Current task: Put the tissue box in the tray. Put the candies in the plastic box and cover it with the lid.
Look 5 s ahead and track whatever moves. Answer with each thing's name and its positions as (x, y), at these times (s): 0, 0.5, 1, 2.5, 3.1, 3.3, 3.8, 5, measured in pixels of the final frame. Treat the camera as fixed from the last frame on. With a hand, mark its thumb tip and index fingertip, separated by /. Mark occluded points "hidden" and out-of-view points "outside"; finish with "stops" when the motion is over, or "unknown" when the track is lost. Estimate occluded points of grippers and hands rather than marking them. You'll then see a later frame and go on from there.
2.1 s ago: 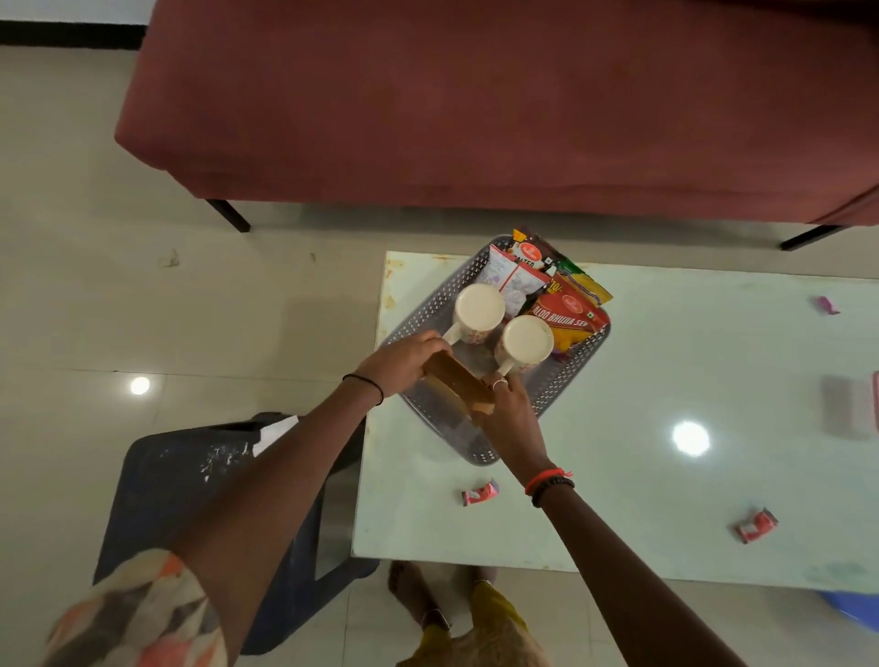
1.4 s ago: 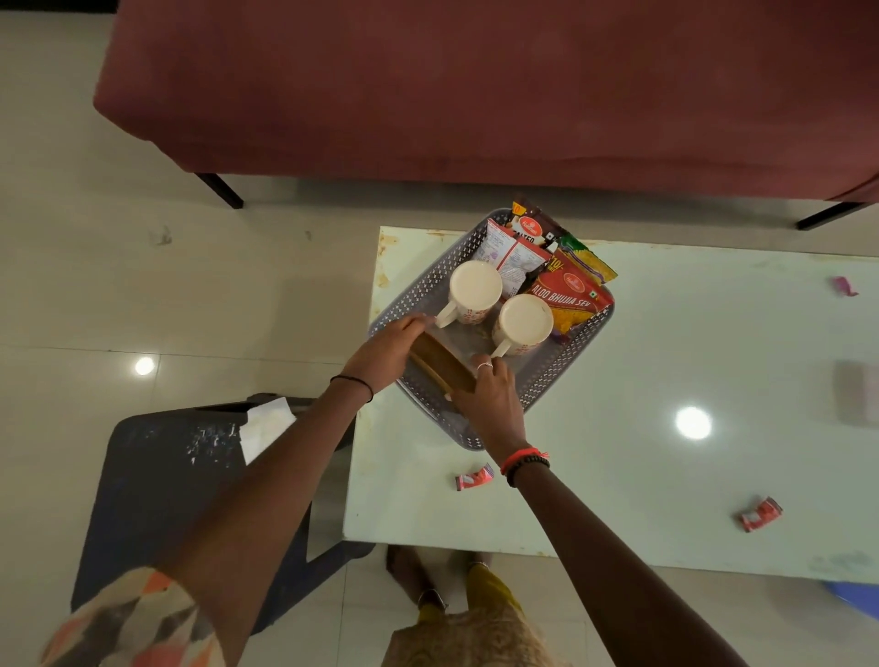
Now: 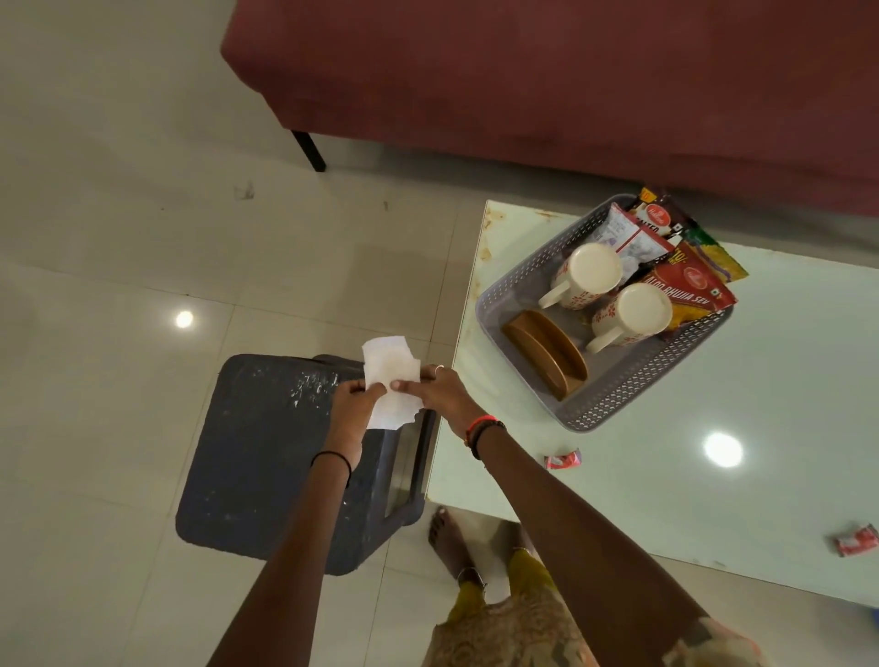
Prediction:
brown tissue holder: (545, 353) (545, 353) (545, 353) (545, 353) (542, 358) (542, 357) (539, 361) (641, 457)
white paper tissues: (391, 382) (516, 314) (572, 326) (553, 345) (545, 347) (543, 347) (542, 352) (661, 452)
grey plastic tray with mugs and snack packets: (604, 312) (604, 312) (604, 312) (604, 312) (599, 315) (598, 316) (598, 327) (764, 476)
left hand: (388, 387)/(385, 385) (504, 319)/(485, 278) (542, 324)/(545, 305) (504, 340)/(476, 348) (516, 374)/(515, 370) (511, 379)/(506, 373) (502, 377)/(504, 373) (604, 439)/(606, 443)
right hand: (395, 384)/(407, 376) (524, 333)/(526, 325) (590, 338)/(589, 334) (743, 253)/(725, 267) (702, 198)/(691, 244) (693, 200)/(682, 246) (701, 219)/(701, 255) outside

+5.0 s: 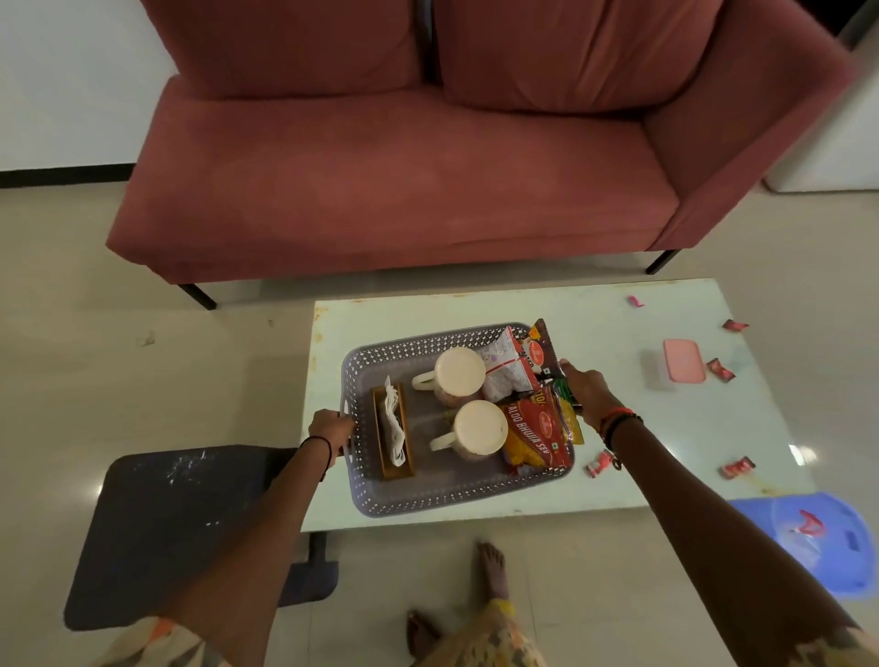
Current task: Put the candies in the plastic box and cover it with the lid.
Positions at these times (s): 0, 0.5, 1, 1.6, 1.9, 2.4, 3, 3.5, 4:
brown tissue holder: (393, 432) (489, 406) (505, 385) (492, 379) stops
white paper tissues: (393, 422) (493, 397) (511, 376) (497, 369) stops
grey plastic tray with mugs and snack packets: (456, 419) (556, 396) (561, 377) (542, 368) stops
left hand: (355, 423)/(358, 426) (456, 395)/(456, 399) (482, 369)/(477, 377) (469, 366)/(462, 373) (474, 366)/(462, 372) (496, 407)/(487, 402) (652, 396)/(654, 388) (665, 385)/(658, 374) (666, 374)/(672, 384)
right hand: (564, 360)/(563, 385) (654, 349)/(654, 372) (646, 347)/(644, 367) (620, 339)/(620, 354) (623, 339)/(621, 355) (653, 377)/(648, 394) (713, 405)/(711, 410) (684, 379)/(692, 366) (689, 376)/(685, 370)

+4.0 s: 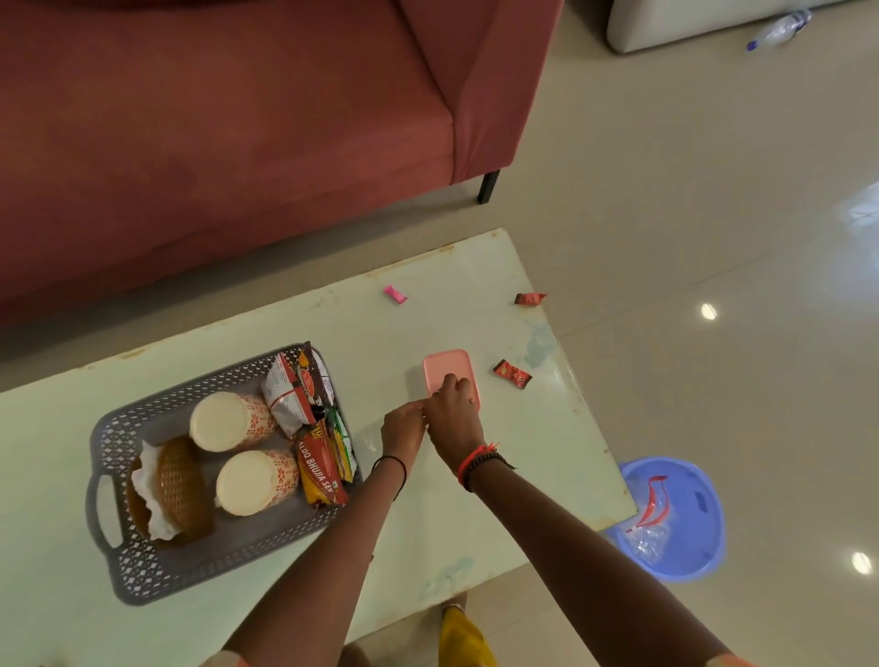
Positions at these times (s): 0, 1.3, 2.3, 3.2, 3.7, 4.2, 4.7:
pink plastic lid: (450, 378) (488, 390) (428, 336) stops
red wrapped candy: outside outside outside outside outside outside (210, 585)
red wrapped candy: (360, 564) (360, 564) (360, 564) (360, 564) (350, 555) (383, 538) (443, 418)
left hand: (423, 412)/(434, 423) (429, 417)/(431, 416) (421, 434)/(426, 443) outside outside (68, 662)/(70, 665) (222, 585)/(222, 575)
right hand: (447, 413)/(446, 400) (514, 389)/(507, 377) (464, 346)/(452, 333) (365, 595)/(348, 587) (355, 568)/(352, 553) (380, 531)/(381, 519) (452, 407)/(458, 410)

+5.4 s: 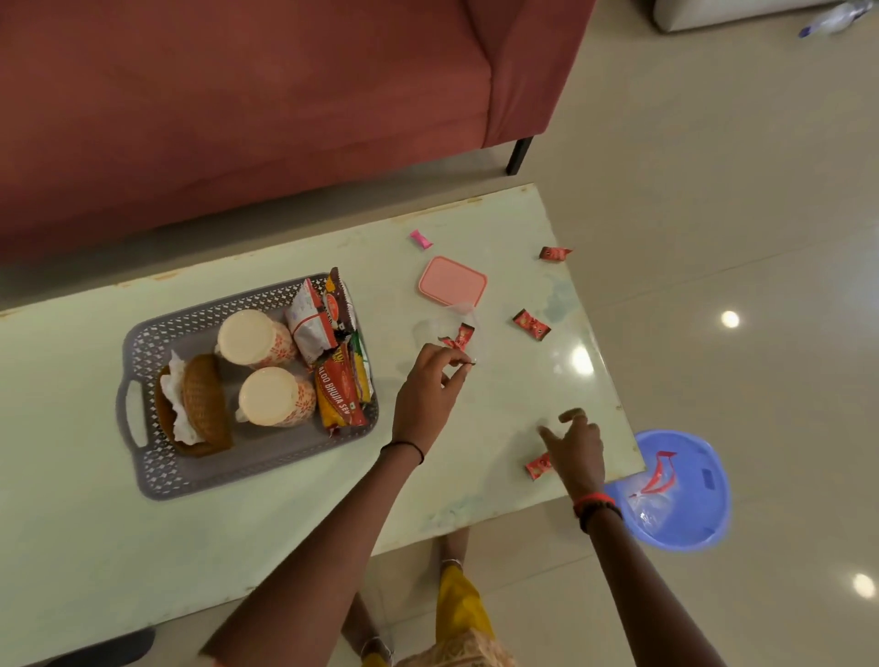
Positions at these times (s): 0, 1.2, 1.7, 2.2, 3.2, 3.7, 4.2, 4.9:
red wrapped candy: (532, 325) (532, 325) (532, 325) (528, 318) (470, 326) hidden hidden hidden
red wrapped candy: (555, 253) (555, 253) (555, 253) (555, 253) (555, 253) (559, 257) (564, 262) (532, 263)
small pink wrapped candy: (420, 239) (420, 239) (424, 236) (428, 232) (445, 313) (454, 359) stops
left hand: (468, 365)/(469, 361) (427, 306)/(427, 303) (418, 249)/(435, 232) (424, 228)/(425, 228) (418, 320)/(417, 313) (437, 328)/(431, 327) stops
right hand: (540, 431)/(559, 425) (506, 327)/(499, 313) (538, 336)/(543, 312) (529, 333)/(533, 315) (470, 327)/(469, 318) (569, 269)/(551, 239) (555, 280)/(534, 264) (537, 271)/(530, 265)

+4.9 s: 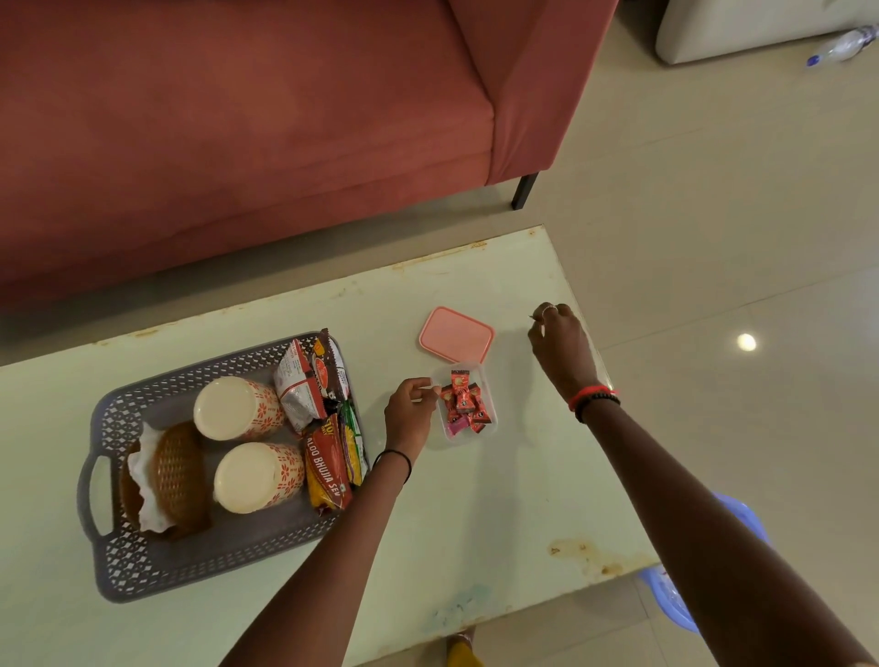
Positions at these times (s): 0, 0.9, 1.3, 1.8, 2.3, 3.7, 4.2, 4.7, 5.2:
pink plastic lid: (456, 337) (453, 335) (460, 333) (480, 381) (467, 390) (471, 405) stops
left hand: (436, 390)/(431, 385) (437, 392)/(431, 384) (437, 394)/(433, 385) (438, 395)/(432, 375) (428, 386)/(436, 375) (473, 436)/(454, 381) (471, 432)/(459, 381) (469, 431)/(455, 379) (454, 420)/(433, 416)
right hand: (548, 325)/(539, 318) (468, 347)/(482, 319) (481, 339)/(491, 324) (468, 405)/(472, 372) (461, 427)/(454, 383) (505, 437)/(498, 428) (492, 399)/(495, 396) (495, 373)/(481, 373) (494, 407)/(495, 401)

